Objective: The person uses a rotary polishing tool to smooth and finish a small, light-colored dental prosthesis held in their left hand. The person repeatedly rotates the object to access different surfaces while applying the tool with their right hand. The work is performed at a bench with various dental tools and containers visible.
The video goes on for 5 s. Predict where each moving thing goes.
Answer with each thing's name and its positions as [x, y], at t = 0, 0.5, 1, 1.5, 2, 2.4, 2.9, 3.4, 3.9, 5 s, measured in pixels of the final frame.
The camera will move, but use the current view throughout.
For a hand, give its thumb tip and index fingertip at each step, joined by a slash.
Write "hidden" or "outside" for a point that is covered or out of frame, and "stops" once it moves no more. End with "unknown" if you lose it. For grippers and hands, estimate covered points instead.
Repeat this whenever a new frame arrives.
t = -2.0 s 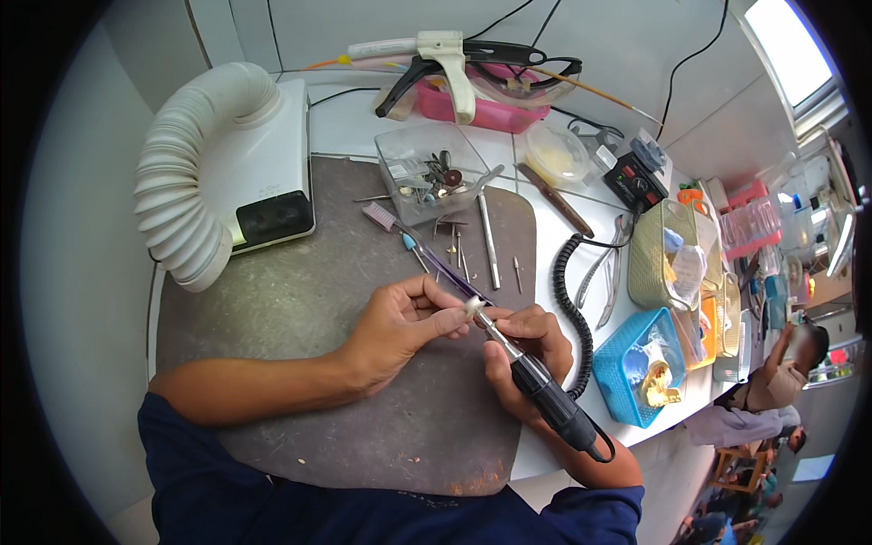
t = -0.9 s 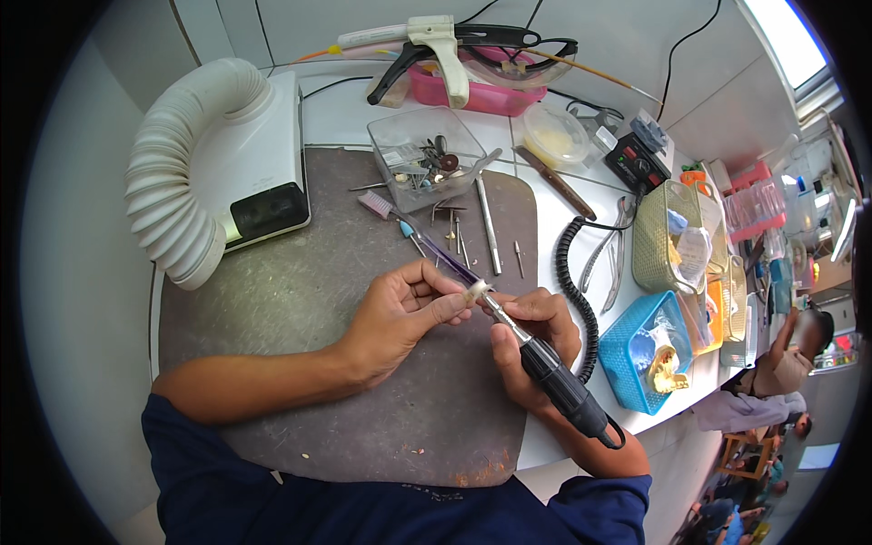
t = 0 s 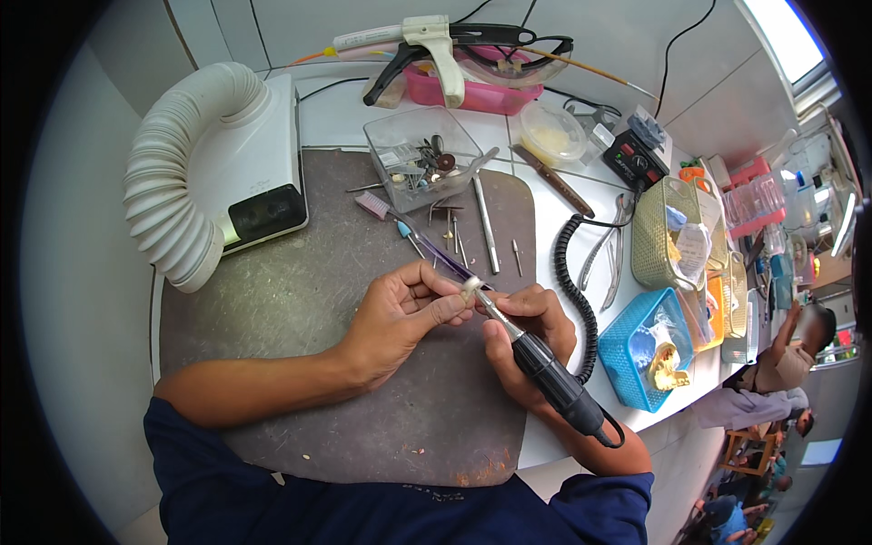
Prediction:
black and silver rotary polishing handpiece: [544, 368] [545, 369] [546, 366] [548, 370] [547, 373] [550, 366] [550, 366] [546, 368] [561, 347] [535, 340]
small ivory dental prosthesis: [466, 296] [467, 298] [468, 298] [468, 301] [466, 301] [467, 301] [469, 300] [468, 300] [469, 299] [462, 318]
right hand: [485, 324]/[505, 306] [487, 325]/[504, 308] [489, 324]/[506, 307] [490, 329]/[506, 312] [488, 331]/[505, 314] [490, 326]/[506, 310] [490, 326]/[506, 309] [488, 326]/[504, 309] [508, 303]/[518, 293] [471, 319]/[484, 283]

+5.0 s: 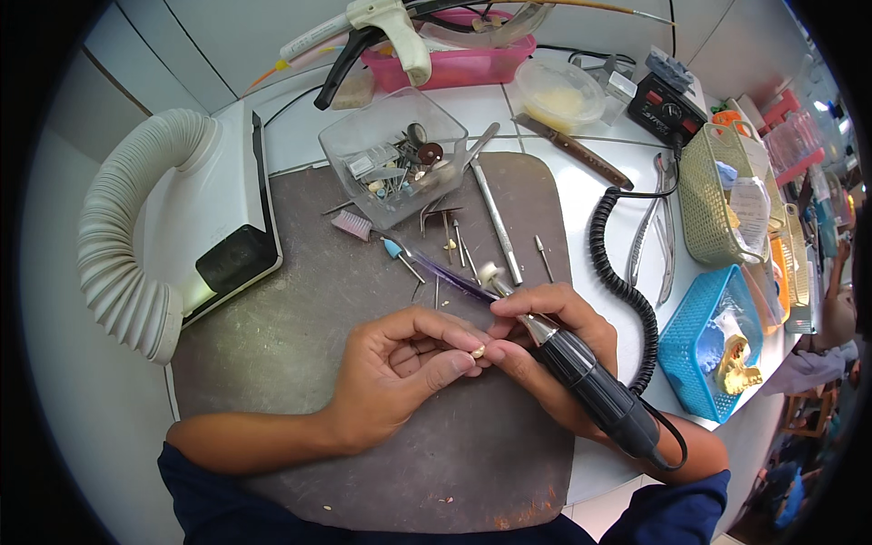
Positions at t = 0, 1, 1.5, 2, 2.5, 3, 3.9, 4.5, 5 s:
black and silver rotary polishing handpiece: [576, 369] [575, 370] [575, 369] [583, 365] [601, 394] [600, 382] [596, 386] [590, 391] [586, 383]
small ivory dental prosthesis: [478, 352] [481, 352] [488, 358] [477, 342] [473, 332] [487, 293] [487, 302] stops
left hand: [470, 365]/[469, 344] [467, 354]/[480, 342] [475, 367]/[492, 348] [462, 341]/[475, 331] [466, 335]/[469, 317] [479, 302]/[474, 290] [476, 314]/[473, 300] stops
right hand: [490, 351]/[501, 302] [492, 361]/[496, 310] [485, 369]/[495, 312] [502, 341]/[511, 299] [533, 343]/[525, 316] [527, 333]/[545, 302] [518, 340]/[552, 312] [513, 349]/[543, 320] [512, 341]/[541, 315]

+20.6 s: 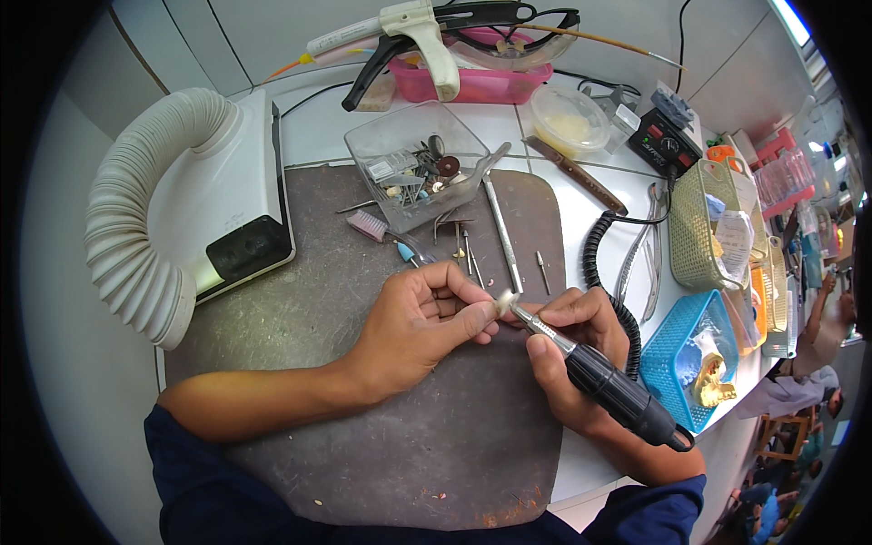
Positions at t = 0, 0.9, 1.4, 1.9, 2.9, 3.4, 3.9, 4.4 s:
black and silver rotary polishing handpiece: [602, 379] [596, 374] [608, 381] [607, 375] [578, 367] stops
small ivory dental prosthesis: [496, 308] [496, 306] [495, 307] [489, 320] [496, 328] stops
left hand: [490, 308]/[485, 307] [492, 310]/[484, 305] [491, 310]/[486, 303] [483, 322]/[482, 308] [490, 332]/[490, 315] stops
right hand: [527, 345]/[551, 320] [524, 341]/[544, 314] [537, 348]/[558, 323] [539, 342]/[559, 306] [508, 339]/[522, 297] [507, 341]/[521, 296] [511, 335]/[521, 296] [515, 331]/[525, 296]

